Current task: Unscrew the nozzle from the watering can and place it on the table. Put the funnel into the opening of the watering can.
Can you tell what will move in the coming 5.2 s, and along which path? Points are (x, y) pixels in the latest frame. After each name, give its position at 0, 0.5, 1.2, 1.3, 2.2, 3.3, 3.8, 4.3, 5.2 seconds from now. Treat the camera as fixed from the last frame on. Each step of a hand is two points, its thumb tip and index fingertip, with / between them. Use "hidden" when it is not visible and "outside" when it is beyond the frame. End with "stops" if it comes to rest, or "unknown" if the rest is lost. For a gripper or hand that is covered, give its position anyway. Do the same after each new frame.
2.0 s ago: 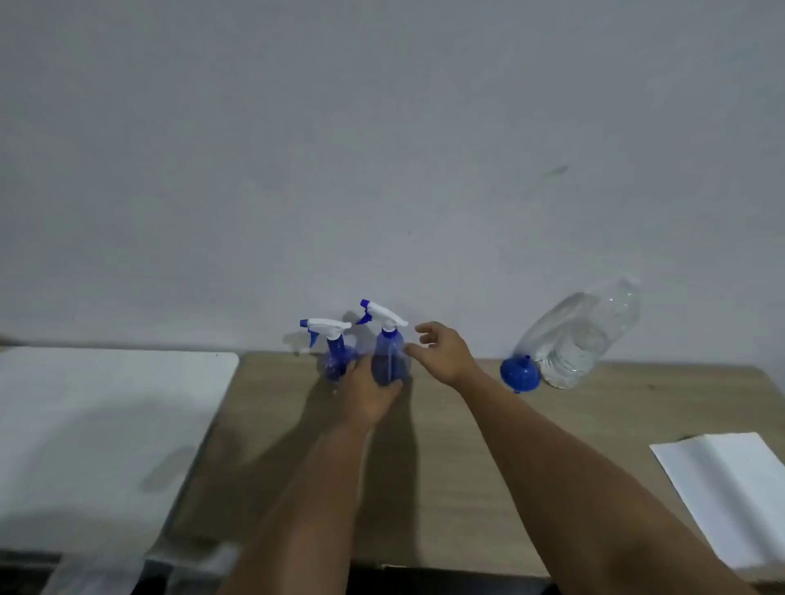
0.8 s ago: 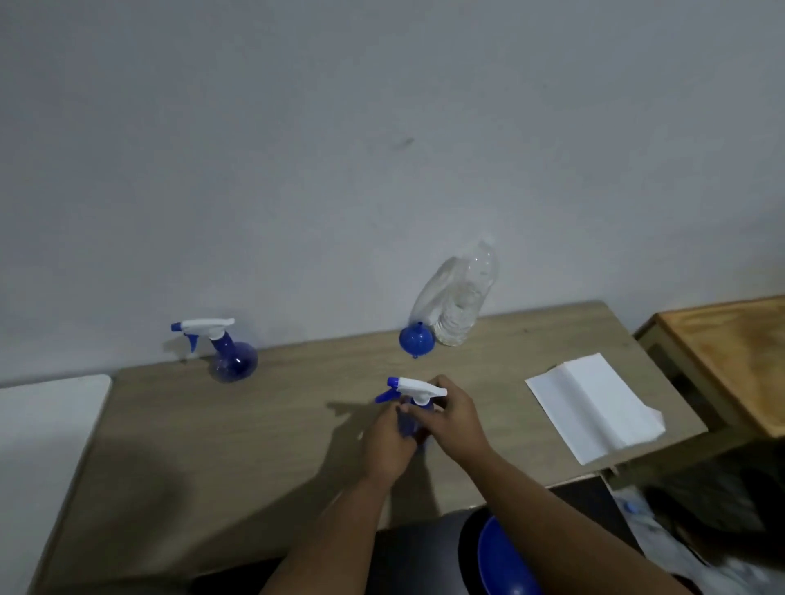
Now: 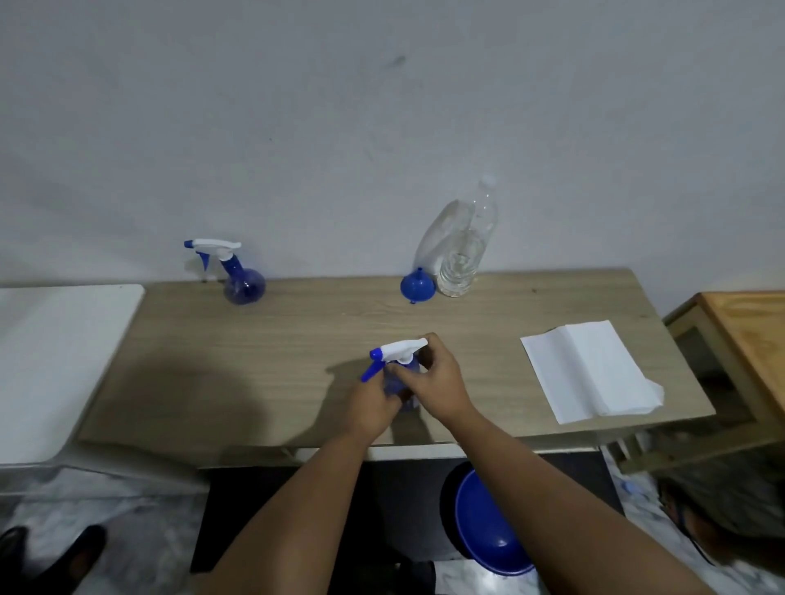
white and blue spray nozzle: (397, 352) (397, 358) (477, 242) (469, 251) (446, 364) stops
blue plastic funnel: (418, 286) (418, 286) (418, 286) (418, 286) (418, 286) (408, 284) (405, 293) (402, 298) (408, 267)
left hand: (392, 398)/(403, 379) (391, 402)/(397, 385) (411, 403)/(399, 376) (413, 401)/(399, 370) (412, 397)/(396, 360) (412, 393)/(401, 364) (410, 392)/(397, 358) (409, 392)/(396, 362) (410, 399)/(398, 367)
right hand: (394, 372)/(408, 357) (395, 381)/(399, 366) (460, 266)/(460, 276) (461, 277)/(464, 295) (449, 376)/(463, 380) (414, 295)/(419, 274) (405, 302)/(415, 274) (400, 307)/(411, 281) (392, 272)/(410, 250)

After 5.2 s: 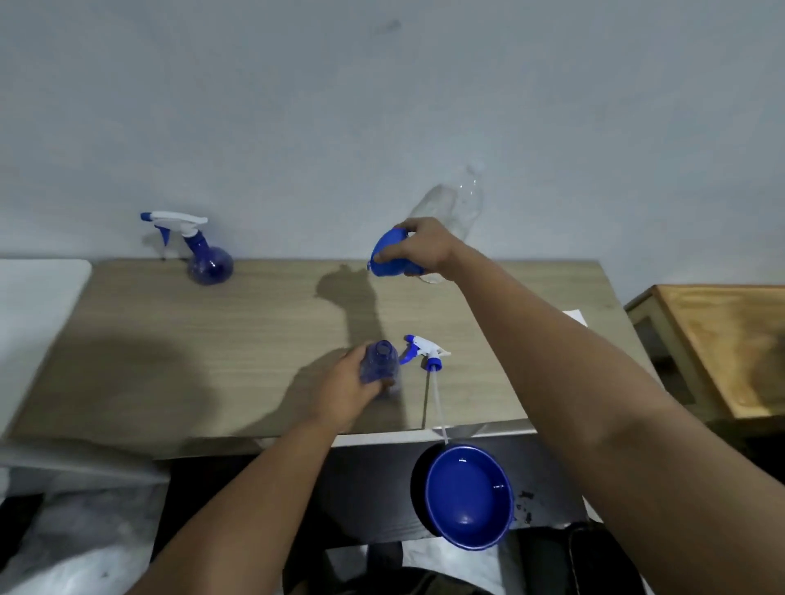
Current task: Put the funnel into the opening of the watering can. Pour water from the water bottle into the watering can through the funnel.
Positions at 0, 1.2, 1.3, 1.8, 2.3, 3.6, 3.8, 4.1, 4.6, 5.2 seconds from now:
translucent blue spray bottle body: (380, 366) (383, 388) (382, 386) (378, 374) (380, 367) (388, 359) stops
blue plastic funnel: (391, 252) (387, 343) (385, 342) (381, 326) (383, 318) (389, 320) stops
clear plastic water bottle: (456, 215) (456, 215) (456, 215) (456, 215) (456, 215) (460, 226) (477, 242) (491, 299) (491, 318) (490, 316)
small white bottle cap: (475, 168) (475, 168) (475, 168) (475, 168) (475, 168) (484, 174) (511, 186) (523, 236) (532, 262) (534, 264)
left hand: (391, 386)/(378, 354) (392, 382)/(385, 375) (390, 381)/(384, 374) (382, 363)/(377, 357) (380, 361)/(380, 351) (485, 216)/(459, 187) (506, 233)/(480, 194) (523, 286)/(492, 242) (526, 307)/(501, 258) (527, 308)/(505, 267)
right hand: (376, 257)/(394, 234) (363, 374)/(392, 309) (361, 373)/(393, 310) (358, 355)/(388, 298) (359, 350)/(389, 293) (473, 182)/(480, 178) (497, 192)/(503, 191) (511, 244)/(519, 239) (507, 262)/(520, 259) (506, 269)/(522, 263)

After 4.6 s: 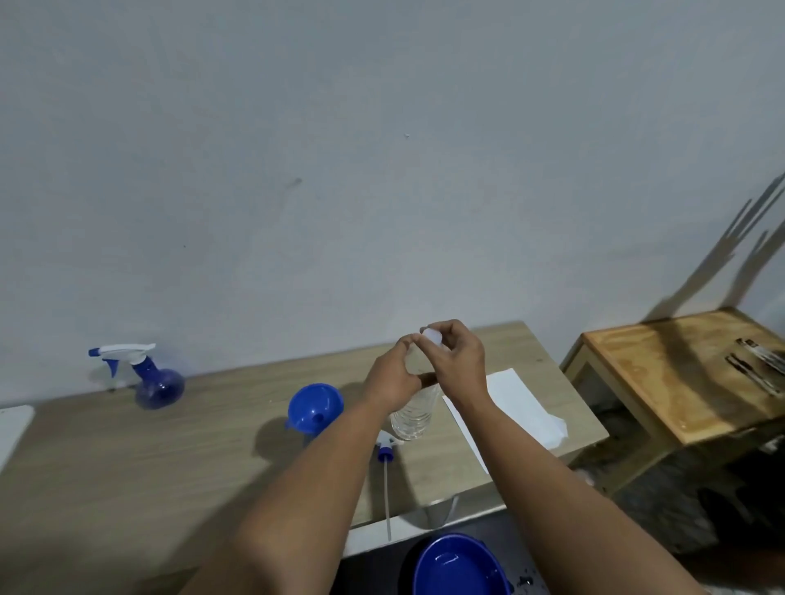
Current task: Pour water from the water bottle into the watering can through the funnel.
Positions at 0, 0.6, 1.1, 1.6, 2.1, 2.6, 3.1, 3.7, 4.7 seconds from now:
translucent blue spray bottle body: (334, 449) (334, 449) (334, 449) (334, 449) (334, 449) (334, 449) (334, 449) (320, 458) (322, 462)
clear plastic water bottle: (418, 390) (420, 388) (421, 390) (420, 386) (422, 383) (420, 387) (419, 385) (425, 365) (407, 453)
small white bottle cap: (430, 336) (432, 337) (435, 337) (456, 307) (447, 458) (443, 460) (443, 460) (443, 460) hidden
left hand: (442, 374)/(417, 336) (442, 375)/(421, 343) (443, 375)/(421, 342) (441, 375)/(416, 342) (442, 376)/(418, 343) (439, 352)/(404, 323) (310, 358)/(286, 345) (338, 444)/(292, 387) (336, 449)/(310, 402)
right hand: (415, 339)/(426, 335) (415, 345)/(429, 337) (422, 347)/(424, 332) (447, 315)/(448, 303) (446, 458)/(448, 457) (416, 402)/(453, 359) (399, 390)/(429, 367) (406, 352)/(436, 349) (373, 426)/(366, 396)

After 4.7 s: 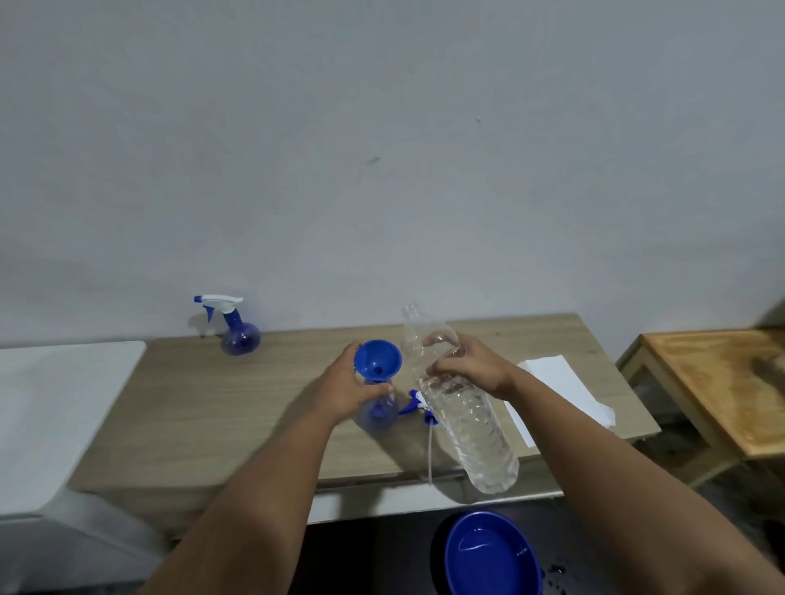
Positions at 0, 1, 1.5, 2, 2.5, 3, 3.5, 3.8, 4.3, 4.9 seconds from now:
clear plastic water bottle: (459, 400) (467, 425) (468, 422) (472, 425) (474, 426) (474, 427) (480, 429) (479, 430) (479, 428) (472, 423)
right hand: (431, 373)/(424, 350) (427, 388)/(422, 382) (425, 384)/(423, 384) (424, 391)/(424, 388) (423, 394)/(424, 392) (425, 394)/(428, 393) (428, 399)/(432, 397) (428, 401)/(435, 400) (429, 399)/(435, 397) (426, 394)/(426, 388)

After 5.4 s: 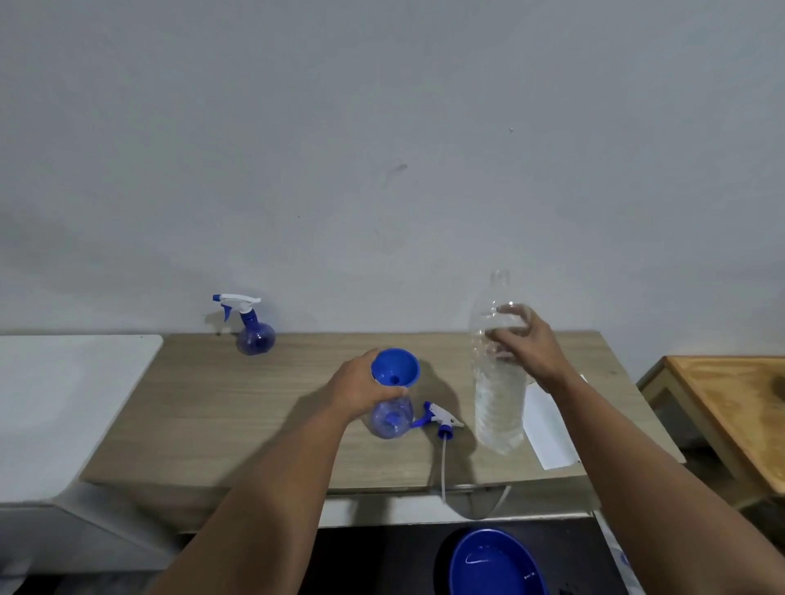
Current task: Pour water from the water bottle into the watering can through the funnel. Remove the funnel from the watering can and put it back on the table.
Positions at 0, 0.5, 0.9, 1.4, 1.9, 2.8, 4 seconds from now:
white and blue spray nozzle: (440, 416) (440, 416) (440, 416) (440, 416) (440, 416) (440, 416) (426, 384)
blue plastic funnel: (395, 368) (395, 368) (395, 368) (395, 368) (396, 366) (421, 348) (414, 377)
clear plastic water bottle: (500, 364) (486, 338) (481, 344) stops
left hand: (410, 394)/(399, 361) (412, 393)/(398, 359) (414, 393)/(398, 359) (416, 393)/(395, 353) (407, 402)/(376, 343) (408, 403)/(402, 382) (403, 409)/(398, 389)
right hand: (490, 340)/(497, 319) (478, 321)/(504, 305) (461, 335)/(498, 316) (479, 305)/(532, 285) (391, 390)/(395, 344) (412, 365)/(431, 331) (442, 408)/(457, 412)

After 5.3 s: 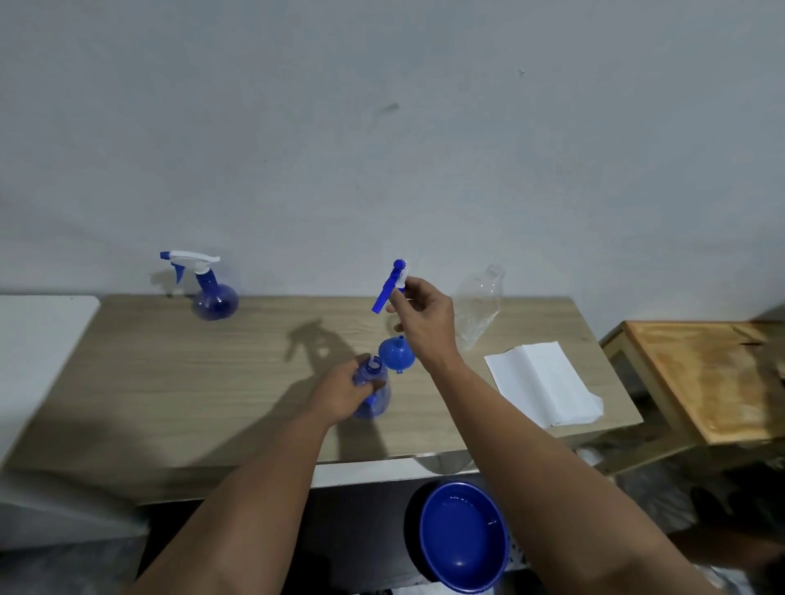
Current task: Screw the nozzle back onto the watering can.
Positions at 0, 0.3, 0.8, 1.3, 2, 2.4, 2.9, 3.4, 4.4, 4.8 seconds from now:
translucent blue spray bottle body: (372, 388) (372, 393) (369, 393) (368, 392) (367, 391) (367, 390) (371, 391) (372, 393) (321, 380) (293, 431)
white and blue spray nozzle: (396, 281) (376, 344) (379, 364) (377, 362) (376, 365) (374, 361) (374, 361) (373, 360) (290, 290) (248, 341)
left hand: (384, 382)/(378, 361) (376, 388)/(384, 368) (361, 395)/(380, 363) (356, 394)/(383, 369) (358, 392)/(384, 369) (358, 390)/(383, 365) (364, 385)/(379, 369) (366, 389)/(378, 366) (322, 396)/(310, 365) (247, 443)/(211, 395)
right hand: (394, 293)/(394, 287) (378, 358)/(370, 348) (381, 376)/(373, 360) (372, 378)/(376, 354) (379, 383)/(392, 378) (376, 380)/(382, 359) (377, 373)/(376, 357) (376, 373)/(377, 365) (269, 302)/(292, 311) (243, 358)/(233, 367)

